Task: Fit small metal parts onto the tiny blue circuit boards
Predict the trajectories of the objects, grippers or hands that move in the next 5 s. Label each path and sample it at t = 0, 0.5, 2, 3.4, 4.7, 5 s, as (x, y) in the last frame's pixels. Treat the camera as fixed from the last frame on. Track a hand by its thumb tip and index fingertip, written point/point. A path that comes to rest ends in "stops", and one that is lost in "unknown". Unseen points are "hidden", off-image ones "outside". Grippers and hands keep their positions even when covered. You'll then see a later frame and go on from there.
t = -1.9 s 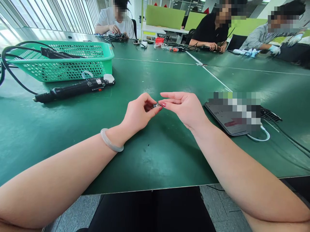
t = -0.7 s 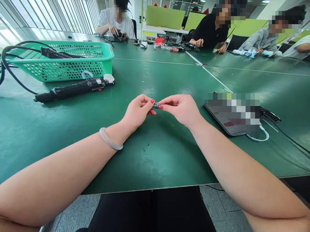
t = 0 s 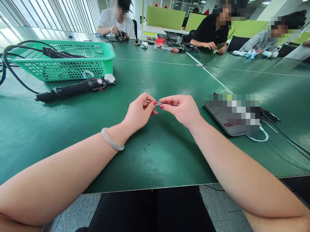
tiny blue circuit board: (158, 104) (158, 104) (157, 106) (152, 105) (80, 101) hidden
left hand: (156, 102)/(154, 105) (156, 104)/(154, 105) (156, 108)/(155, 107) (139, 95)/(144, 98) (89, 107)/(88, 107) (70, 111)/(67, 110)
right hand: (159, 106)/(159, 102) (159, 106)/(158, 102) (158, 108)/(156, 104) (156, 108)/(159, 99) (153, 110)/(156, 94) (152, 110)/(155, 95)

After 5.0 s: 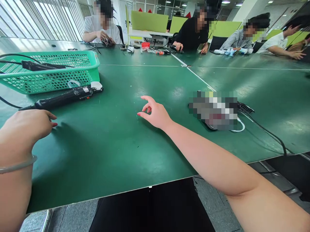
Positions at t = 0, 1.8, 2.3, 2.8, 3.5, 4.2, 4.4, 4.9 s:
tiny blue circuit board: hidden hidden (126, 108) (132, 108) (129, 107) (129, 108) (132, 109) (132, 109)
right hand: (139, 114)/(140, 99) (140, 112)/(140, 100) (132, 124)/(133, 114) (133, 123)/(130, 119) (136, 118)/(131, 120) (141, 110)/(133, 111) (142, 109)/(135, 110) (142, 110)/(138, 109)

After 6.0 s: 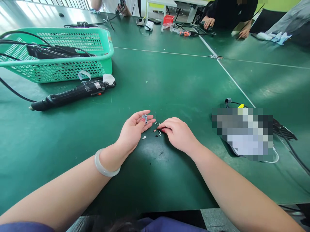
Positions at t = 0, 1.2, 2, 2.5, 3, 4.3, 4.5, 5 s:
tiny blue circuit board: (145, 118) (152, 125) (154, 126) (154, 125) (155, 125) (146, 119) (147, 118) (154, 127)
left hand: (146, 118)/(150, 113) (159, 130)/(159, 117) (159, 129)/(162, 120) (159, 129)/(162, 120) (160, 131)/(163, 120) (146, 117)/(150, 113) (146, 116)/(151, 113) (154, 125)/(161, 124)
right hand: (163, 128)/(157, 131) (160, 126)/(159, 127) (160, 125)/(158, 127) (160, 126)/(158, 128) (161, 126)/(160, 128) (156, 130)/(155, 132) (155, 129)/(155, 133) (162, 126)/(157, 131)

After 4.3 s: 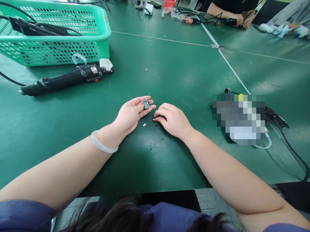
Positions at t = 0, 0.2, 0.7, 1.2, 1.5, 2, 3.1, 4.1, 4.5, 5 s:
tiny blue circuit board: (146, 104) (147, 104) (154, 113) (154, 116) (153, 114) (145, 101) (154, 111) (155, 110) stops
left hand: (146, 103)/(150, 99) (146, 102)/(151, 99) (155, 110)/(162, 110) (158, 113)/(163, 114) (155, 110)/(162, 110) (143, 100)/(146, 95) (157, 115)/(153, 107) (154, 114)/(152, 107) (156, 114)/(153, 107) (158, 114)/(155, 106)
right hand: (155, 117)/(155, 120) (155, 116)/(155, 120) (162, 111)/(157, 117) (162, 112)/(154, 119) (162, 110)/(155, 117) (145, 123)/(145, 126) (159, 106)/(156, 111) (158, 123)/(158, 127) (164, 113)/(162, 117) (167, 109)/(162, 110)

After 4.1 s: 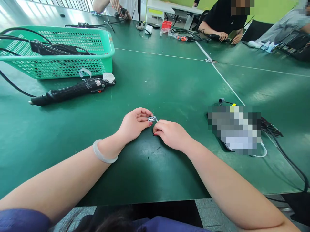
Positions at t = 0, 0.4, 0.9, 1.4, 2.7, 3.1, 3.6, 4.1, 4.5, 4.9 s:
small silver metal part: hidden (158, 121) (160, 119) (159, 121) (160, 122) (164, 127) (163, 127) (157, 123) hidden hidden
left hand: (152, 123)/(150, 116) (153, 123)/(151, 116) (156, 123)/(153, 116) (156, 123)/(153, 116) (153, 117)/(148, 114) (153, 117)/(148, 114) (153, 119)/(149, 115) (156, 127)/(155, 118) stops
right hand: (155, 131)/(156, 136) (161, 122)/(159, 126) (164, 119)/(159, 120) (160, 121)/(160, 122) (165, 119)/(162, 123) (165, 119)/(165, 123) (169, 126)/(167, 129) (162, 119)/(160, 124) (161, 121)/(159, 125) (162, 120)/(159, 122)

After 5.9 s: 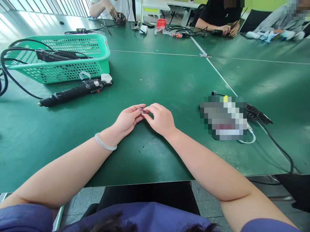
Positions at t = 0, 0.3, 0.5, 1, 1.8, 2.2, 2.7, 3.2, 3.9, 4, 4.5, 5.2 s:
tiny blue circuit board: (142, 111) (120, 114) (83, 117) (78, 123) hidden hidden hidden hidden hidden hidden hidden hidden
tiny blue circuit board: hidden hidden hidden hidden (143, 106) (140, 107) (144, 110) (148, 112) (148, 111) (148, 111) (148, 111) (146, 110)
left hand: (143, 110)/(146, 107) (124, 114)/(124, 112) (94, 120)/(93, 117) (86, 125)/(84, 126) (144, 104)/(146, 105) (140, 103)/(143, 103) (145, 107)/(147, 105) (152, 117)/(153, 107) (151, 116)/(153, 104) (151, 116)/(152, 105) (151, 116)/(152, 104) (150, 113)/(150, 107)
right hand: (145, 113)/(145, 112) (150, 113)/(150, 111) (151, 113)/(149, 111) (153, 113)/(149, 110) (147, 124)/(145, 116) (147, 120)/(145, 121) (152, 112)/(149, 113) (151, 110)/(150, 111) (152, 109)/(150, 109) (152, 109)/(151, 109) (151, 109)/(150, 109) (150, 109)/(150, 112)

